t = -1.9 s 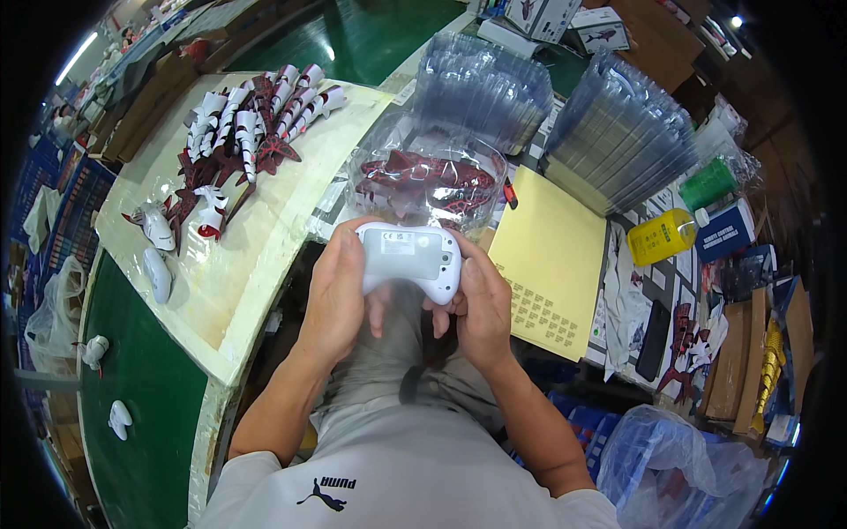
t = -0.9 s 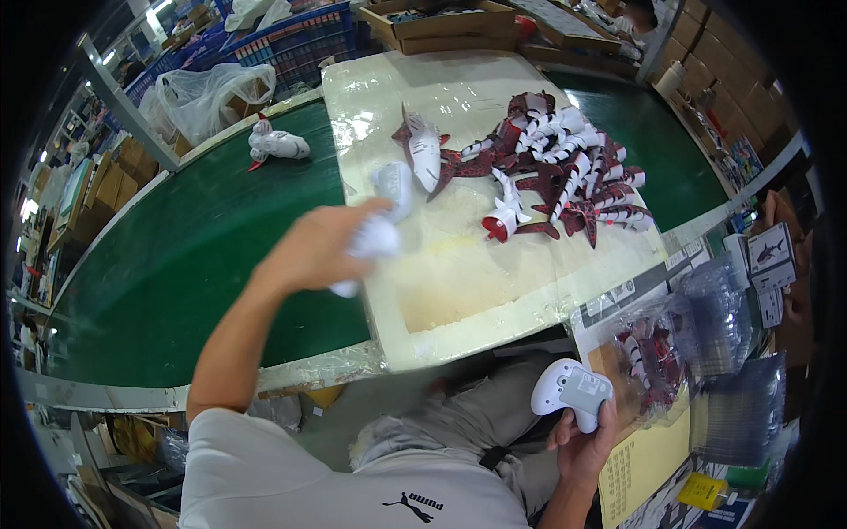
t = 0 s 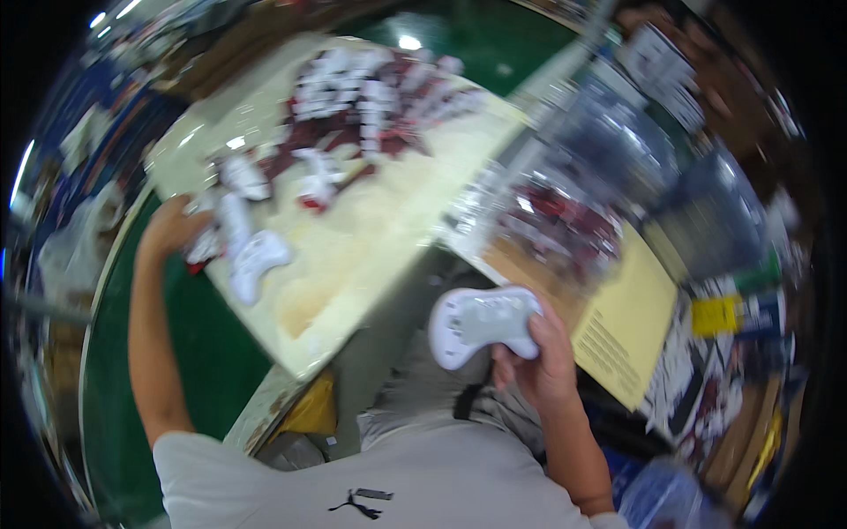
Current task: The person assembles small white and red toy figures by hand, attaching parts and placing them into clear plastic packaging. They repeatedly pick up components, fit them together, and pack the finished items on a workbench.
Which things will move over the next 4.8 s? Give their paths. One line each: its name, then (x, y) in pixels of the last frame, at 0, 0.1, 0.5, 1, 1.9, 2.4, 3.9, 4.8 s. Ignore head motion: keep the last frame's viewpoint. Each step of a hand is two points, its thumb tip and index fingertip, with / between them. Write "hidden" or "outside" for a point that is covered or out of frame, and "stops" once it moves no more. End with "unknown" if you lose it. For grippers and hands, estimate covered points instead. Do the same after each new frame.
white game controller: (484, 321) (510, 317) (609, 385) (672, 374) (673, 369) (663, 366) (671, 356) (686, 380)
white wiping cloth: (675, 366) (675, 366) (675, 366) (666, 366) (685, 361) (684, 350) (681, 355) (690, 345)
left hand: (207, 219)/(187, 196) (207, 205)/(194, 176) (557, 397)/(548, 348) (651, 330)/(648, 340) (660, 341)/(664, 353) (650, 340)/(655, 346) (652, 325)/(662, 335) (642, 381)/(670, 360)
right hand: (534, 315)/(503, 291) (541, 315)/(512, 291) (600, 373)/(590, 352) (657, 413)/(660, 413) (687, 387)/(686, 378) (669, 360)/(663, 351) (679, 375)/(669, 372) (695, 368)/(682, 360)

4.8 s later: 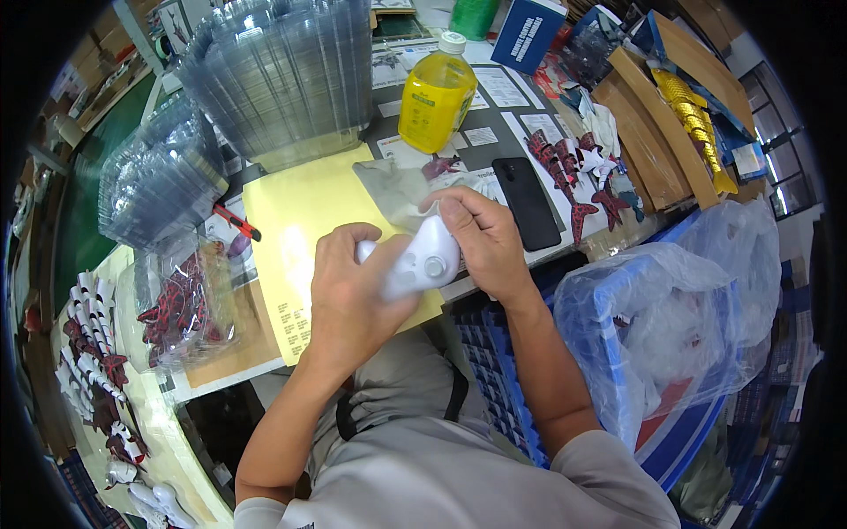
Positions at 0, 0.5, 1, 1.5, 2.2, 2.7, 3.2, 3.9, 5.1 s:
white game controller: (416, 259) (364, 280) (161, 318) (195, 288) (78, 354) (47, 195) (69, 187) hidden hidden
white wiping cloth: (410, 189) (434, 158) (419, 199) stops
clear blister pack with red shark: (184, 304) (184, 304) (184, 304) (197, 305) (116, 349) (62, 216) (83, 200) (28, 281) (28, 281)
clear plastic tray: hidden hidden hidden hidden hidden hidden hidden (147, 188) (197, 305)
left hand: (404, 289)/(399, 240) (391, 314)/(355, 266) (169, 223)/(176, 241) (168, 278)/(155, 263) (97, 379)/(93, 341) (49, 231)/(51, 256) (81, 195)/(70, 219) (139, 523)/(133, 522) (140, 492)/(142, 499)
right hand: (444, 202)/(425, 212) (474, 126)/(461, 127) (341, 232)/(343, 218) (220, 229)/(235, 199) (163, 268)/(165, 227) (232, 257)/(231, 246) (136, 186)/(139, 169) (153, 149)/(162, 144) (202, 269)/(210, 266)

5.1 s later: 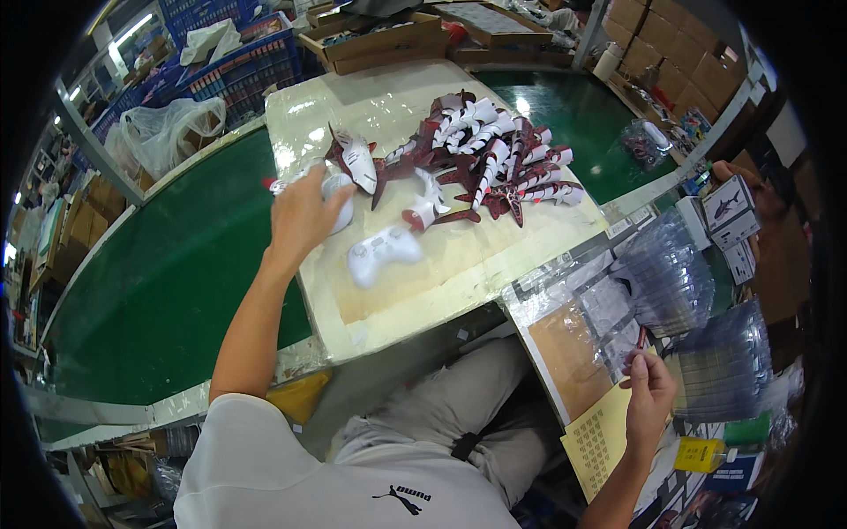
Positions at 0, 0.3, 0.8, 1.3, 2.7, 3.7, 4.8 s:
white and red toy shark body: (294, 183) (297, 180) (261, 197) (325, 259) (485, 299) (475, 377) (549, 404)
white and red toy shark tail: (427, 202) (427, 202) (427, 202) (435, 198) (572, 381) (573, 414) (549, 473)
left hand: (342, 190)/(323, 184) (304, 184)/(286, 169) (261, 194)/(271, 188) (330, 269)/(333, 245) (462, 290)/(485, 261) (455, 413)/(487, 356) (559, 433)/(557, 384)
right hand: (640, 358)/(632, 354) (643, 388)/(633, 388) (505, 284)/(503, 262) (440, 222)/(433, 179) (533, 389)/(562, 360) (563, 414)/(577, 384) (535, 470)/(553, 450)

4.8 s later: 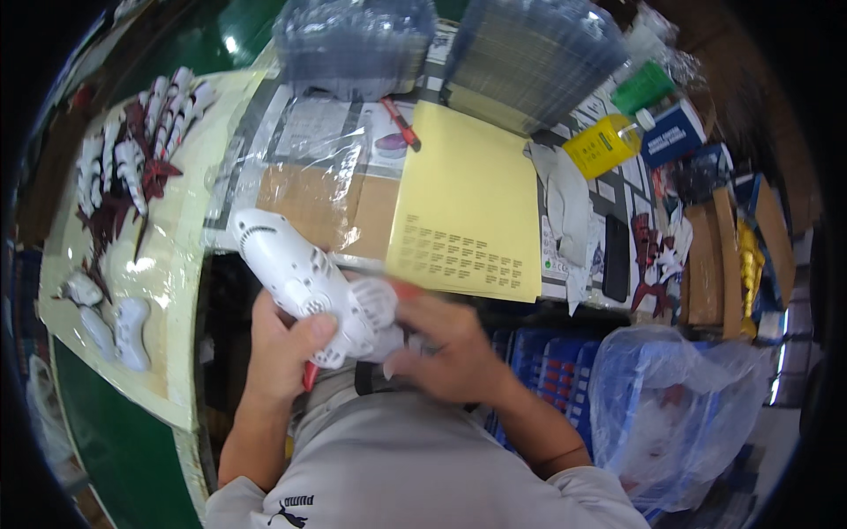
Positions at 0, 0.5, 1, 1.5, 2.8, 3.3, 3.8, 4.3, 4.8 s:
white and red toy shark body: (315, 287) (393, 294) (401, 302) (401, 305) (401, 302) (400, 305) (323, 260) (321, 345) (312, 331)
white and red toy shark tail: (397, 348) (407, 372) (408, 377) (410, 378) (417, 386) (417, 389) (402, 359) (413, 268) (448, 249)
left hand: (323, 321)/(320, 253) (418, 333)/(400, 269) (423, 345)/(407, 277) (421, 346)/(406, 278) (422, 347)/(422, 283) (421, 350)/(422, 287) (287, 258)/(313, 215) (263, 361)/(316, 282) (284, 324)/(345, 265)
right hand: (383, 356)/(383, 315) (431, 224)/(434, 217) (440, 233)/(441, 227) (438, 235)/(440, 229) (420, 273)/(418, 269) (412, 271)/(423, 246) (424, 281)/(393, 277) (411, 284)/(393, 262) (457, 239)/(411, 244)

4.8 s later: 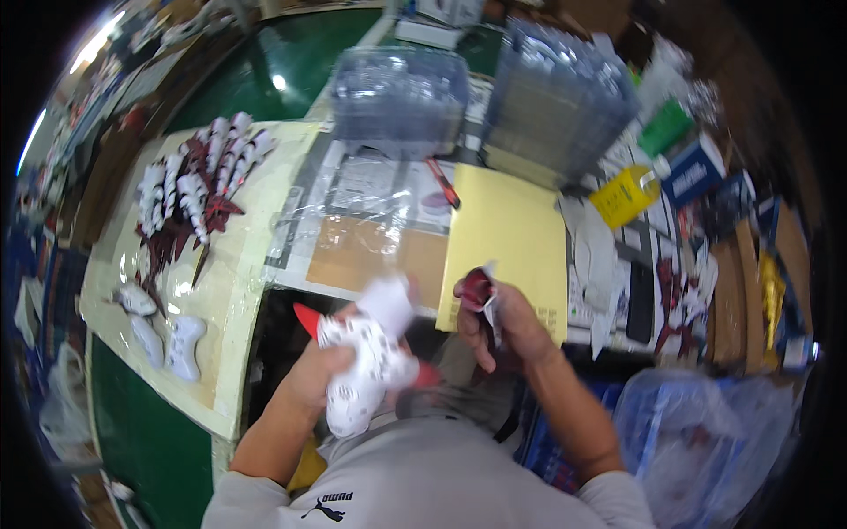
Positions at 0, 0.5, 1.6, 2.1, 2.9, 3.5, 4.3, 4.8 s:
white and red toy shark body: (364, 361) (358, 197) stops
white and red toy shark tail: (482, 299) (403, 180) (383, 229) stops
clear plastic tray: (355, 218) (355, 218) (378, 210) (363, 211) stops
clear plastic lid: hidden hidden (563, 52) (567, 49) (562, 55) (358, 197) stops
white game controller: hidden hidden (97, 465) (97, 465) (97, 465) (97, 465) (102, 386) (154, 342)
white and red toy shark body: hidden hidden (76, 431) (76, 431) (76, 431) (76, 431) (76, 431) (67, 376)
left hand: (341, 354)/(393, 309) (372, 276)/(353, 249) (321, 228)/(322, 190) (533, 133)/(562, 107) (544, 134)/(570, 112) (304, 163)/(304, 144) (114, 374)/(105, 381) (100, 337)/(87, 361)
right hand: (488, 291)/(450, 293) (382, 210)/(372, 146) (527, 119)/(532, 110) (560, 67)/(571, 80) (590, 85)/(587, 85) (414, 118)/(409, 143) (494, 127)/(483, 134) (513, 145)/(503, 151)

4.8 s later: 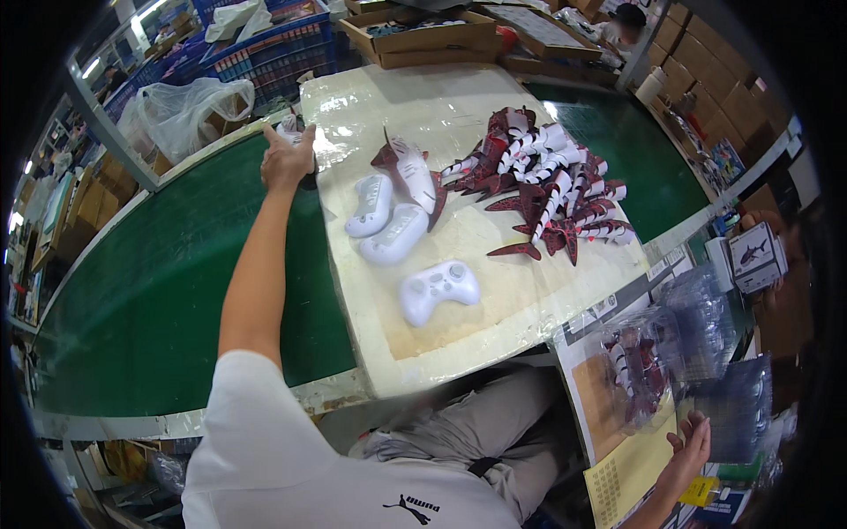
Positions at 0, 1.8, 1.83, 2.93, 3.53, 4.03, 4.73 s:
white game controller: (438, 290) (585, 467) (587, 469) (584, 477) (592, 480) (594, 483) (583, 446)
white and red toy shark body: (292, 134) (443, 242) stops
left hand: (311, 131)/(268, 125) (609, 470)/(606, 458) (610, 471)/(607, 459) (599, 477)/(603, 468) (585, 488)/(609, 458) (585, 492)/(610, 459) (592, 456)/(595, 422)
right hand: (705, 420)/(695, 412) (621, 465)/(609, 447) (622, 466)/(611, 448) (630, 473)/(613, 456) (643, 472)/(620, 452) (645, 474)/(621, 454) (639, 453)/(631, 441)

